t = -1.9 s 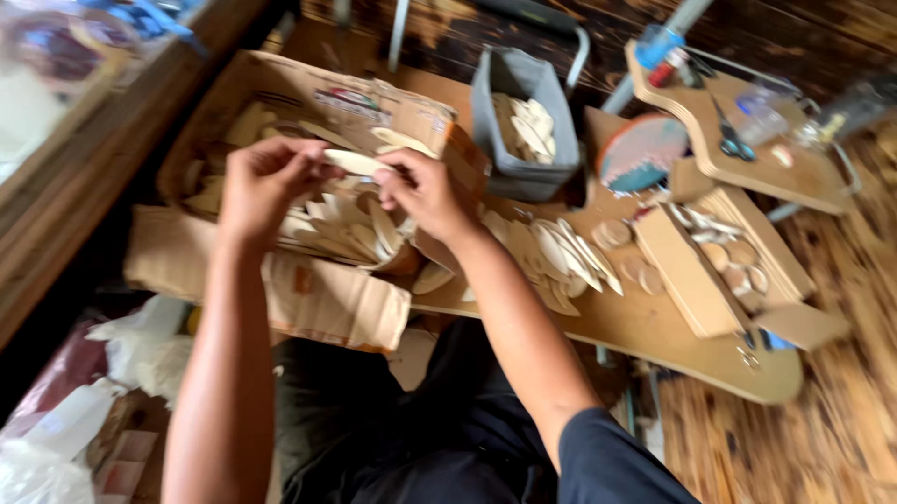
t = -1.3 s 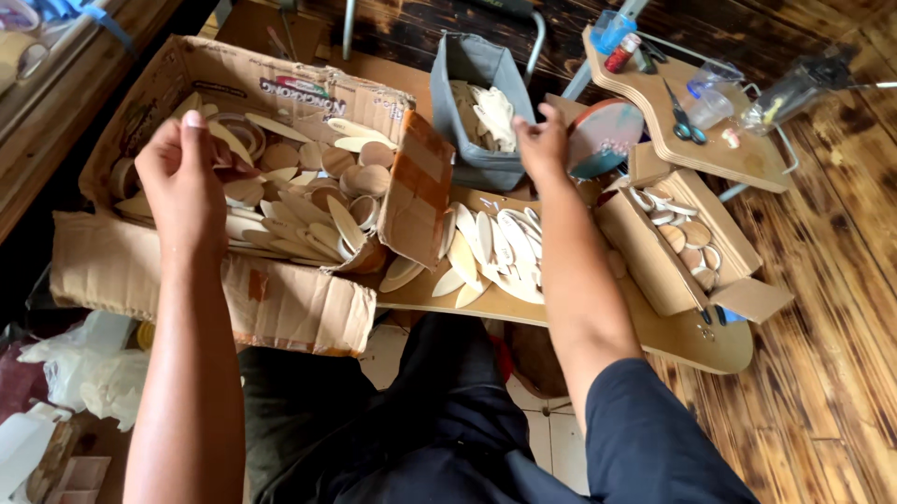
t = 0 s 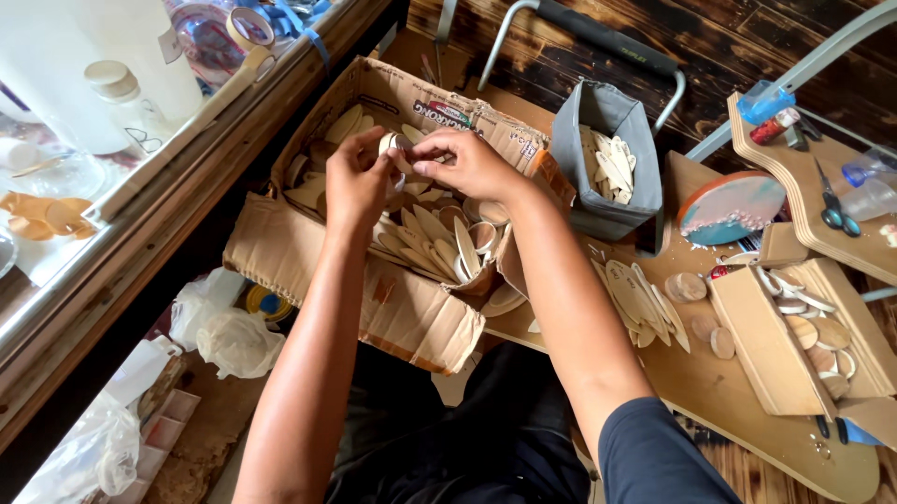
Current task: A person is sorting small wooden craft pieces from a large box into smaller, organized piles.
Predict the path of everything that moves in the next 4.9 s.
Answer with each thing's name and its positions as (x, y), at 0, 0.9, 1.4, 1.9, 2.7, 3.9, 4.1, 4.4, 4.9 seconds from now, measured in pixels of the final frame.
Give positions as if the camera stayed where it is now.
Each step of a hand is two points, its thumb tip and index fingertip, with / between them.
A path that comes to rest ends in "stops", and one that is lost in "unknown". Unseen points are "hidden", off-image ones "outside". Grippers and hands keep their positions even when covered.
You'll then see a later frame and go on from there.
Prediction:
small roll of masking tape: (394, 150) (424, 132) (409, 139) (370, 29) outside (286, 17) stops
pale wooden surfboard-shaped piece: hidden hidden hidden hidden (398, 137) (442, 171) (455, 180) stops
left hand: (396, 149)/(380, 127) (412, 140)/(407, 129) (404, 136)/(408, 138) (404, 153)/(415, 157) (381, 162)/(396, 140) (426, 165)/(429, 157) (440, 185)/(435, 171) (436, 175)/(442, 163) (439, 171)/(449, 159)
right hand: (413, 169)/(409, 156) (430, 151)/(433, 142) (431, 153)/(421, 147) (374, 32)/(378, 44) (331, 18)/outside (469, 173)/(461, 170) (485, 170)/(475, 174) (491, 184)/(483, 179) (490, 187)/(484, 177)

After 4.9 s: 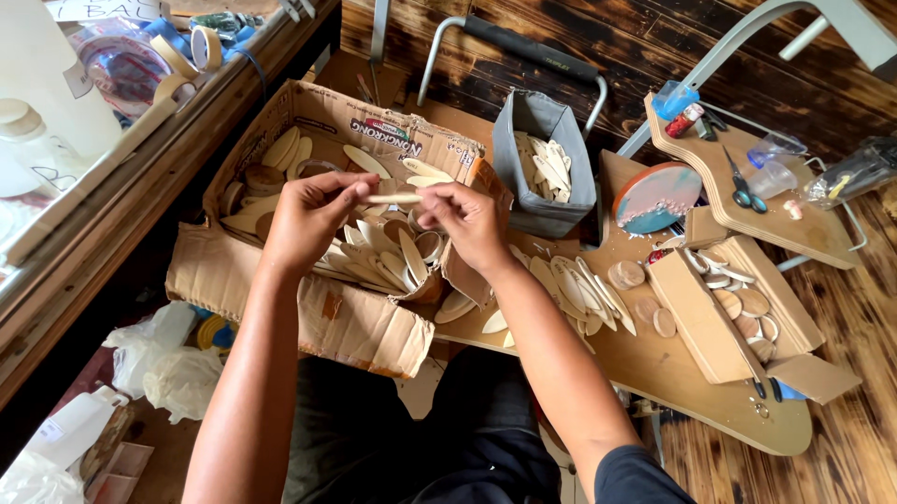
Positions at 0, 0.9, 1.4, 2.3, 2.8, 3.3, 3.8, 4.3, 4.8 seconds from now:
pale wooden surfboard-shaped piece: (394, 199) (537, 125) hidden hidden hidden hidden hidden hidden hidden
pale wooden surfboard-shaped piece: (426, 169) (426, 169) (426, 169) (358, 177) (365, 184) (369, 169) (374, 175) (380, 179) hidden
left hand: (372, 188)/(381, 175) (329, 160)/(338, 152) (271, 149)/(301, 182) (354, 176)/(353, 167) (349, 175)/(349, 172) (324, 163)/(347, 165) (340, 169)/(338, 154) (346, 173)/(351, 163) (314, 165)/(326, 160)
right hand: (428, 199)/(421, 190) (544, 155)/(534, 154) (457, 145)/(448, 142) (368, 185)/(362, 192) (380, 201)/(376, 196) (406, 171)/(399, 170) (402, 180)/(397, 163) (411, 177)/(408, 182) (568, 159)/(587, 148)

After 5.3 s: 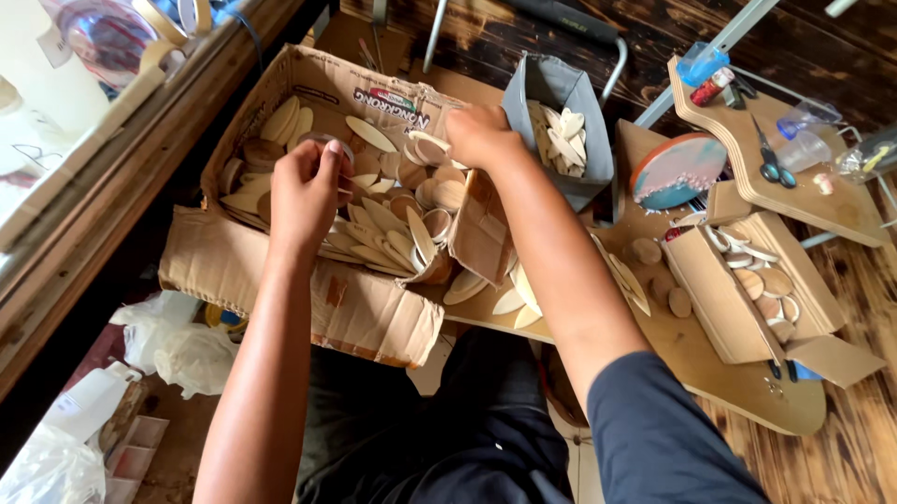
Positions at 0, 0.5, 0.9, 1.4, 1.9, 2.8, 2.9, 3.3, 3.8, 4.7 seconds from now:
pale wooden surfboard-shaped piece: (432, 141) (411, 117) (355, 152) (365, 148) (386, 158) (368, 179) stops
pale wooden surfboard-shaped piece: hidden hidden hidden hidden (569, 128) (574, 116) (584, 102) (586, 88) (563, 121) (564, 114)
left hand: (332, 143)/(347, 169) (337, 143)/(349, 157) (336, 137)/(349, 136) (337, 138)/(347, 130) (345, 143)/(345, 156) (330, 160)/(327, 169) stops
right hand: (446, 143)/(451, 138) (435, 134)/(432, 124) (401, 157)/(391, 149) (398, 156)/(392, 139) (558, 131)/(561, 124) (581, 118)/(580, 121) (589, 101)/(587, 109) (591, 94)/(586, 98) (572, 126)/(591, 130) (579, 133)/(574, 121)

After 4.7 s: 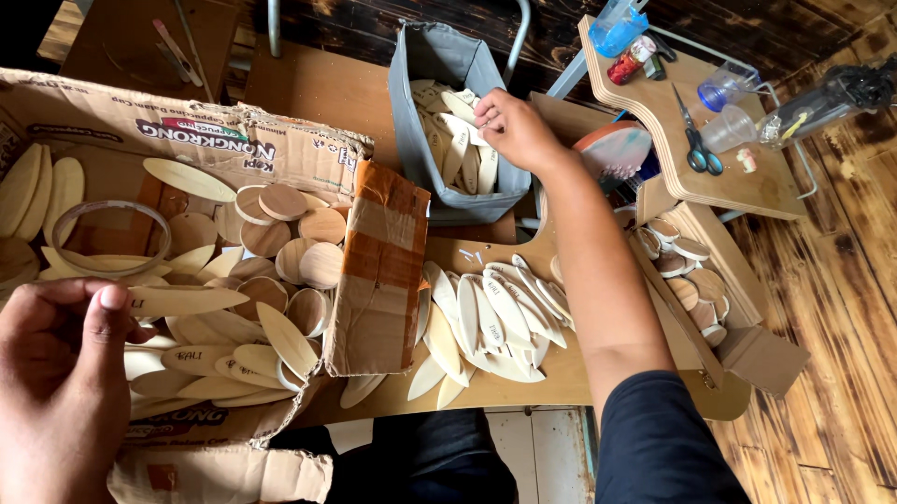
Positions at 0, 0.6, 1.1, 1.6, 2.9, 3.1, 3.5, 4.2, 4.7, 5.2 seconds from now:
pale wooden surfboard-shaped piece: (179, 301) (185, 297) (184, 297) (202, 265) (223, 320) (309, 256) (543, 310) hidden hidden hidden
pale wooden surfboard-shaped piece: hidden hidden (467, 149) (469, 125) hidden hidden hidden hidden hidden hidden
pale wooden surfboard-shaped piece: (189, 179) (189, 179) (189, 179) (189, 179) (189, 179) (189, 179) (189, 179) (189, 179) (230, 235) (209, 268)
left hand: (109, 284)/(111, 297) (115, 281)/(113, 297) (115, 282)/(112, 295) (150, 298)/(151, 292) (157, 328)/(164, 295) (154, 315)/(163, 289) (139, 290)/(156, 283) (168, 205)/(187, 178) (214, 235)/(218, 273) (155, 270)/(172, 255)
right hand: (485, 131)/(477, 117) (452, 157)/(437, 128) (490, 144)/(483, 143) (464, 142)/(449, 112) (253, 329)/(226, 296) (366, 259)/(349, 258) (569, 310)/(582, 334) (547, 374)/(544, 353) (398, 336)/(385, 312) (245, 263)/(212, 254)

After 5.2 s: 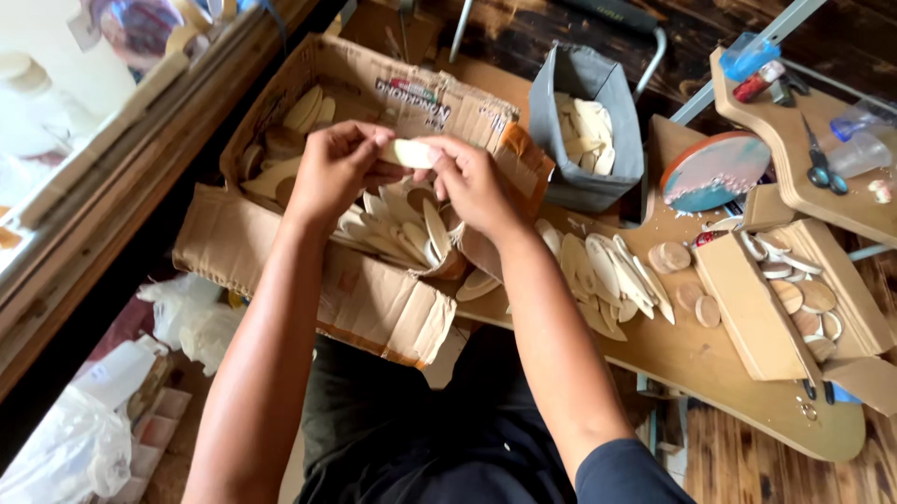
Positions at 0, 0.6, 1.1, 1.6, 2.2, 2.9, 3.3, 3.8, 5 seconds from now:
pale wooden surfboard-shaped piece: (408, 153) (411, 143) (410, 135) (416, 136) (414, 138) (543, 89) hidden hidden hidden
left hand: (386, 137)/(392, 137) (385, 130)/(389, 130) (374, 122)/(378, 118) (377, 128)/(379, 111) (379, 129)/(379, 114) (382, 149)/(391, 144) (405, 178)/(399, 176) (396, 178)/(389, 181) (385, 141)/(383, 135)
right hand: (430, 154)/(412, 144) (441, 146)/(432, 151) (449, 147)/(434, 144) (448, 154)/(448, 141) (446, 156)/(447, 142) (565, 140)/(578, 120) (616, 133)/(621, 113) (341, 121)/(316, 110) (424, 136)/(417, 137)

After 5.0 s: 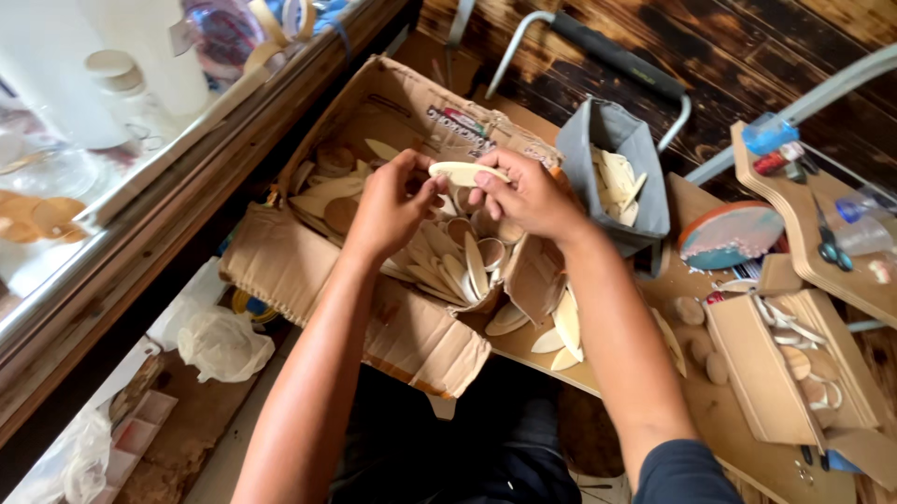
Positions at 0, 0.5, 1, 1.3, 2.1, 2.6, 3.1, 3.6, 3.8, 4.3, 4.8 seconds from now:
left hand: (444, 180)/(439, 172) (446, 178)/(450, 157) (441, 178)/(454, 170) (441, 183)/(453, 161) (445, 171)/(447, 151) (450, 171)/(456, 165) (456, 181)/(454, 172) (446, 175)/(445, 149) (453, 188)/(455, 163) (435, 163)/(438, 155) (441, 162)/(442, 164)
right hand: (476, 177)/(468, 177) (483, 186)/(474, 154) (486, 184)/(472, 178) (484, 183)/(473, 166) (485, 185)/(481, 170) (499, 178)/(484, 188) (495, 177)/(484, 196) (482, 192)/(481, 164) (479, 196)/(479, 170) (471, 198)/(472, 169) (490, 183)/(473, 197)

